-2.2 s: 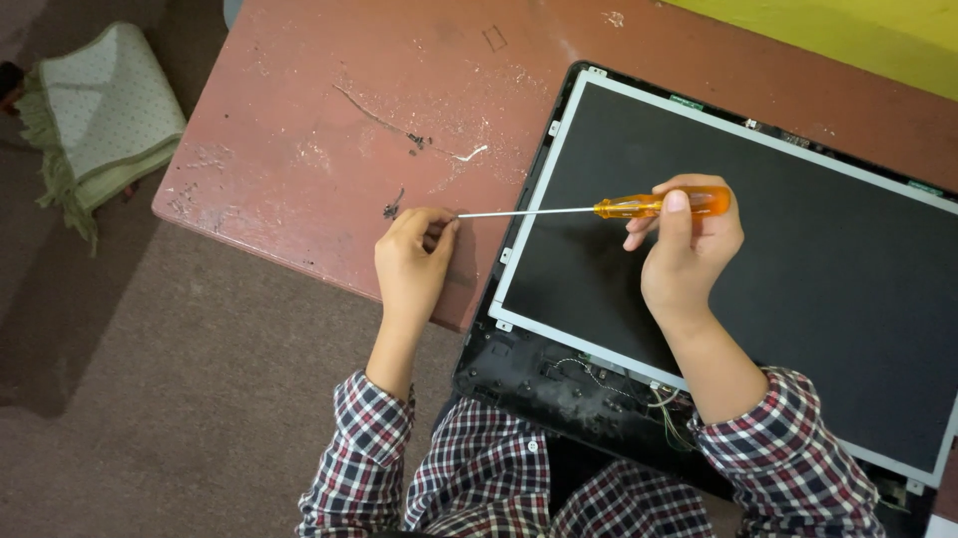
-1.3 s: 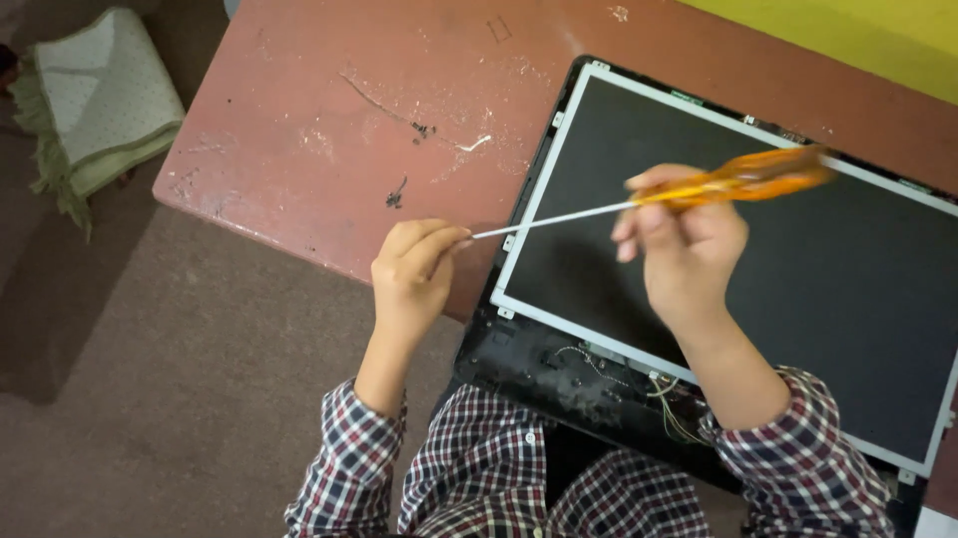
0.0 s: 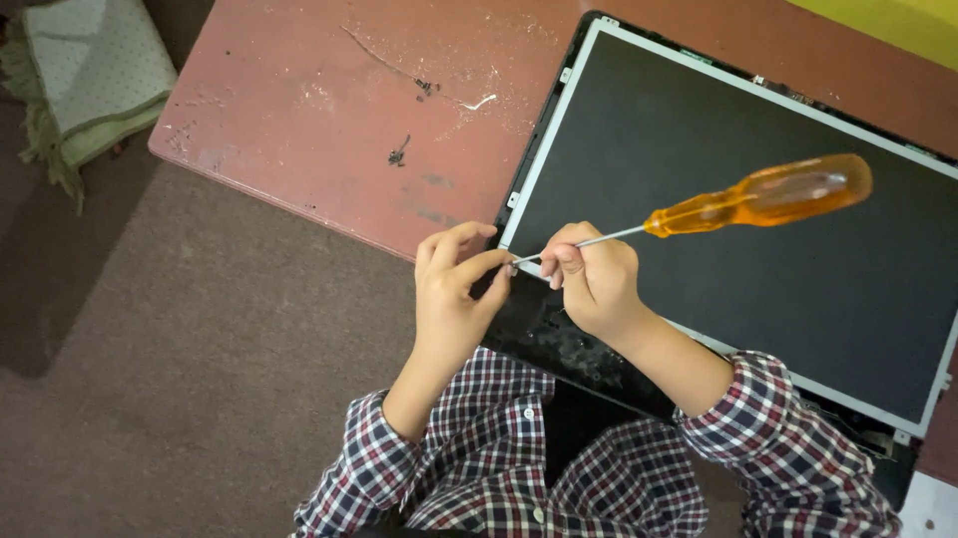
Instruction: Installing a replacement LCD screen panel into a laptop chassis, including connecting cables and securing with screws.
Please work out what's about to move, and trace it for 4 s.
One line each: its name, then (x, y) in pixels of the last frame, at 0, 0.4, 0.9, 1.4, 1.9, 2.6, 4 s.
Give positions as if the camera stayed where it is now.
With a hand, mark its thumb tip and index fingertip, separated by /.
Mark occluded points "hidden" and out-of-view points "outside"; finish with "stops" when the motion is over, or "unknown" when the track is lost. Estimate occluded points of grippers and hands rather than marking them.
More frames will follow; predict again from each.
orange-handled screwdriver: (689, 217) (689, 213) (659, 157) (679, 141) (671, 146) (708, 113) (766, 127)
tiny black screw: (512, 263) (501, 253) (466, 218) (490, 236) (488, 243) hidden hidden
left hand: (511, 268)/(512, 258) (501, 262)/(503, 253) (479, 235)/(485, 228) (481, 254)/(485, 246) (478, 269)/(482, 261) (426, 93)/(432, 87) (380, 181)/(376, 168)
right hand: (562, 239)/(546, 266) (560, 232)/(539, 250) (528, 193)/(509, 213) (550, 191)/(530, 211) (554, 190)/(534, 210) (584, 148)/(559, 170) (635, 157)/(590, 180)

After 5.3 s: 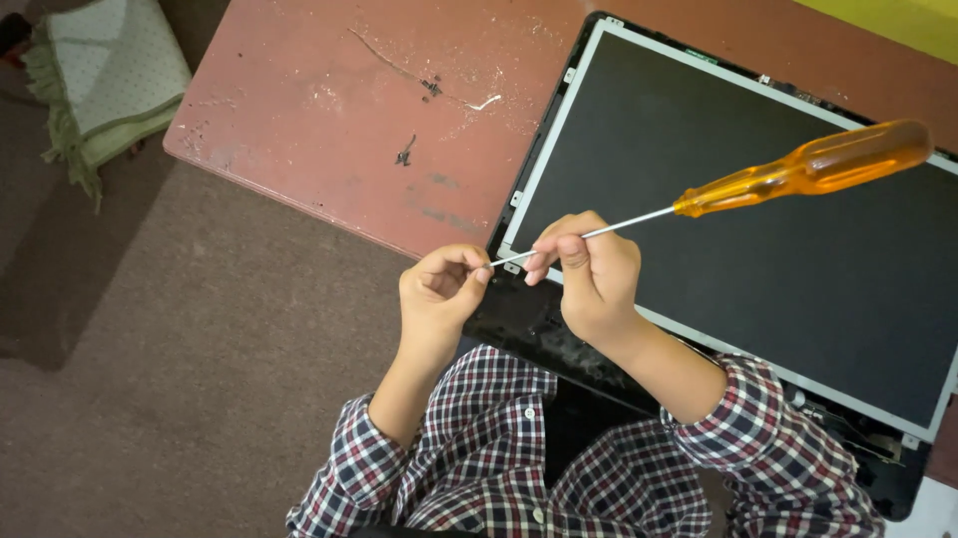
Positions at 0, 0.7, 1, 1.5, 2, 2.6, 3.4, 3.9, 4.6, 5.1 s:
orange-handled screwdriver: (716, 196) (680, 155) (650, 147) (623, 158) (594, 201) (584, 206) (574, 240) (536, 275) (542, 304) (558, 260)
tiny black screw: (489, 265) (508, 269) (515, 271) (517, 270) (514, 269) hidden hidden hidden hidden hidden
left hand: (493, 269)/(485, 263) (505, 275)/(503, 265) (482, 281)/(511, 270) (483, 283)/(515, 268) (479, 278)/(508, 267) (491, 276)/(510, 264) (505, 262)/(520, 258) (508, 275)/(515, 273) (524, 268)/(519, 274) (533, 265)/(525, 259)
right hand: (569, 232)/(537, 252) (558, 221)/(543, 241) (553, 221)/(542, 245) (542, 229)/(538, 252) (525, 247)/(529, 264) (526, 253)/(532, 269) (522, 260)/(526, 269) (518, 263)/(510, 275) (514, 262)/(529, 268) (535, 250)/(544, 267)

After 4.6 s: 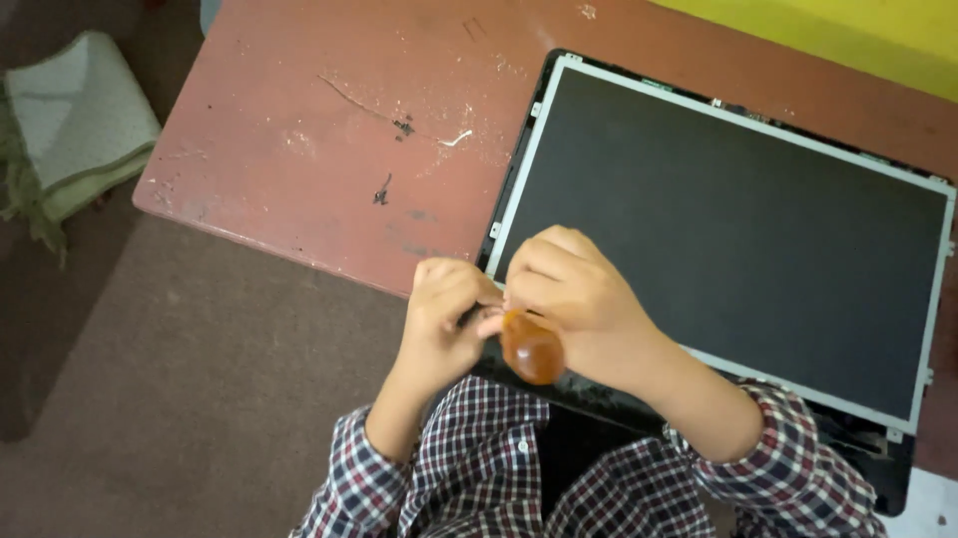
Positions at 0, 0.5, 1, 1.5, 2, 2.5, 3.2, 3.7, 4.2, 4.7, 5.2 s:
orange-handled screwdriver: (527, 341) (538, 295) (615, 305) (702, 358) (667, 238) (667, 198) (668, 233) (678, 213) (642, 160) (599, 155) (565, 179)
tiny black screw: hidden hidden hidden hidden hidden (468, 241) (477, 235) (485, 244) (494, 231) (495, 237) hidden
left hand: (506, 303)/(501, 309) (514, 300)/(506, 294) (463, 261)/(476, 271) (374, 215)/(374, 217) (371, 203)/(362, 205) (465, 245)/(450, 231) (480, 240)/(469, 227) (486, 247)/(475, 236) (477, 239)/(496, 227) (462, 255)/(493, 225) (477, 246)/(495, 224)
right hand: (495, 301)/(510, 306) (515, 287)/(526, 304) (514, 318)/(507, 301) (555, 339)/(542, 318) (558, 228)/(541, 232) (596, 203)/(553, 224) (583, 230)/(547, 239) (593, 217)/(557, 234) (543, 191)/(540, 211) (516, 196)/(526, 216) (509, 208)/(517, 221)

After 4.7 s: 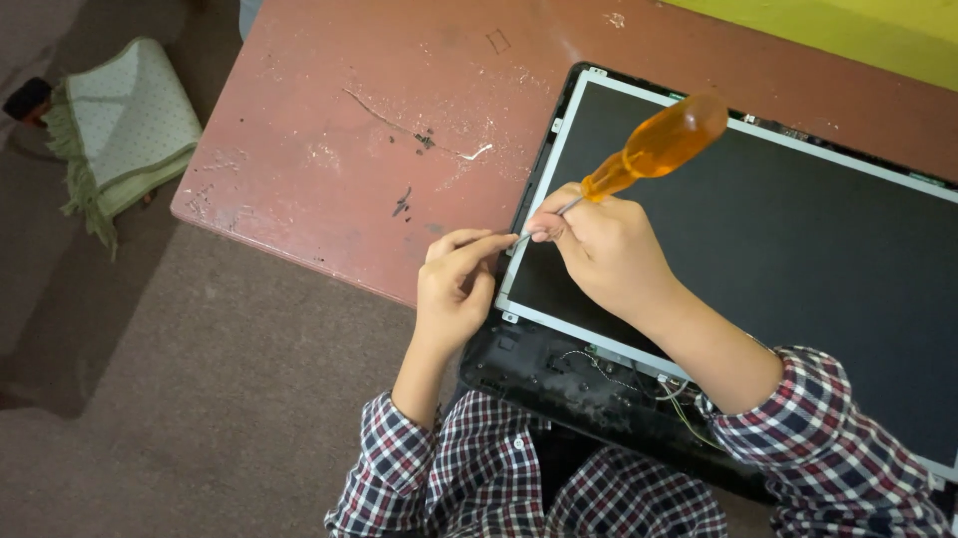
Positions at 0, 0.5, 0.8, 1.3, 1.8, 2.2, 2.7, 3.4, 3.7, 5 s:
orange-handled screwdriver: (617, 173) (581, 197) (593, 197) (520, 242) (566, 184) (518, 146) (547, 182) (560, 216) hidden hidden
left hand: (477, 266)/(508, 239) (492, 258)/(510, 238) (519, 245)/(513, 238) (517, 246)/(513, 250) (534, 253)/(520, 239) (517, 222)/(504, 238) (494, 245)/(529, 245) (520, 217)/(535, 222) (506, 234)/(535, 229) (533, 201)/(563, 210)
right hand: (530, 213)/(540, 233) (523, 225)/(530, 238) (509, 232)/(543, 246) (509, 242)/(522, 246) (517, 226)/(534, 248) (517, 229)/(540, 187) (629, 157)/(511, 115) (668, 213)/(589, 175) (546, 191)/(612, 220) (539, 210)/(547, 153)

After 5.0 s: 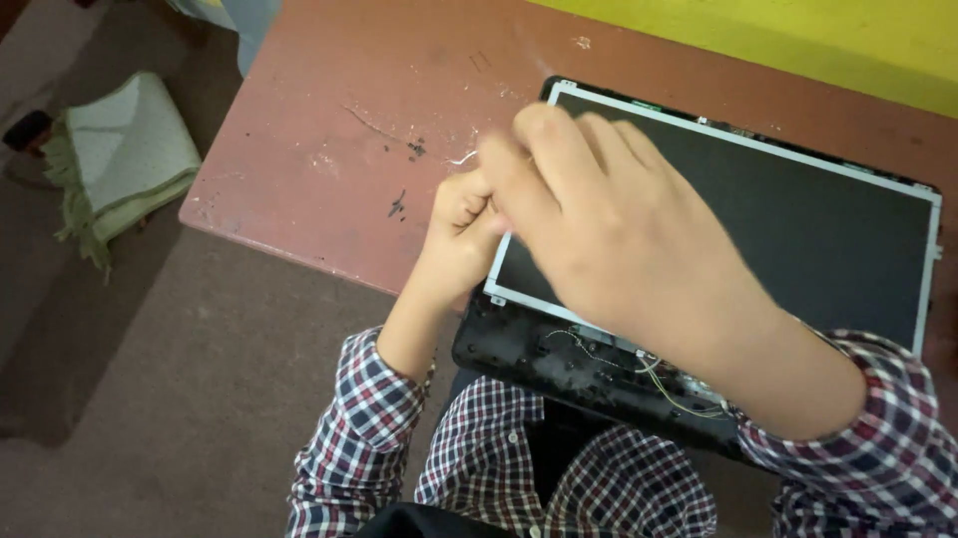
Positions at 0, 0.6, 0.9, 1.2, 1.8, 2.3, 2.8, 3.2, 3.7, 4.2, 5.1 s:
orange-handled screwdriver: hidden hidden (527, 193) (501, 216) (521, 221) (512, 213) (503, 206) (504, 194) hidden hidden (599, 143)
left hand: (505, 190)/(534, 203) (513, 210)/(527, 230) (508, 189)/(547, 212) (498, 197)/(511, 221) (507, 201)/(517, 240) (510, 221)/(528, 188) (487, 194)/(497, 234) (485, 208)/(523, 180) (494, 206)/(501, 243) (498, 221)/(520, 230) (346, 199)/(353, 186)
right hand: (509, 196)/(513, 147) (532, 156)/(568, 210) (611, 183)/(541, 147) (517, 180)/(555, 211) (593, 218)/(521, 219) (516, 168)/(558, 195) (569, 203)/(507, 165) (550, 160)/(538, 156) (562, 214)/(501, 186) (476, 183)/(559, 205) (712, 132)/(694, 111)

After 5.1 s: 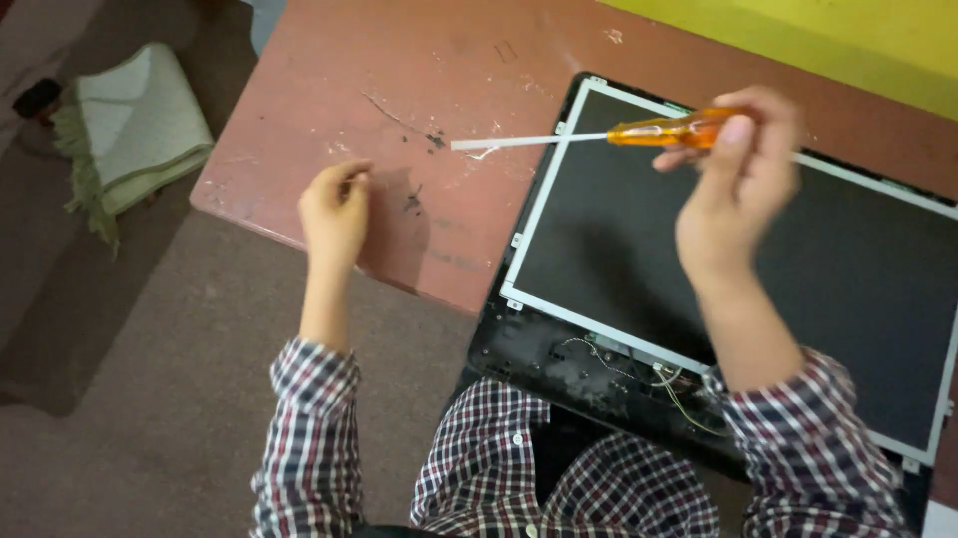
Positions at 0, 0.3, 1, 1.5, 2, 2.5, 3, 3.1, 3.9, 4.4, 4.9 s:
orange-handled screwdriver: (629, 134) (633, 128) (681, 180) (623, 245) (650, 305) (700, 323) (698, 333) (707, 334) (707, 336) (715, 340) (766, 281)
tiny black screw: hidden hidden hidden hidden hidden hidden (498, 357) (504, 354) (509, 349) (528, 340) (547, 330)
left hand: (362, 180)/(370, 167) (399, 151)/(404, 134) (470, 270)/(475, 282) (547, 438)/(550, 438) (644, 497)/(650, 499) (504, 362)/(511, 363) (508, 359)/(507, 355) (506, 356)/(505, 352) (507, 354)/(509, 353) (513, 341)/(511, 345) (547, 325)/(536, 304)
right hand: (750, 129)/(730, 105) (727, 127)/(700, 122) (779, 135)/(727, 148) (643, 144)/(620, 182) (667, 198)/(631, 231) (781, 292)/(778, 268) (771, 321)/(789, 293) (784, 327)/(805, 296) (776, 334)/(803, 310) (590, 344)/(577, 356) (615, 309)/(596, 319)

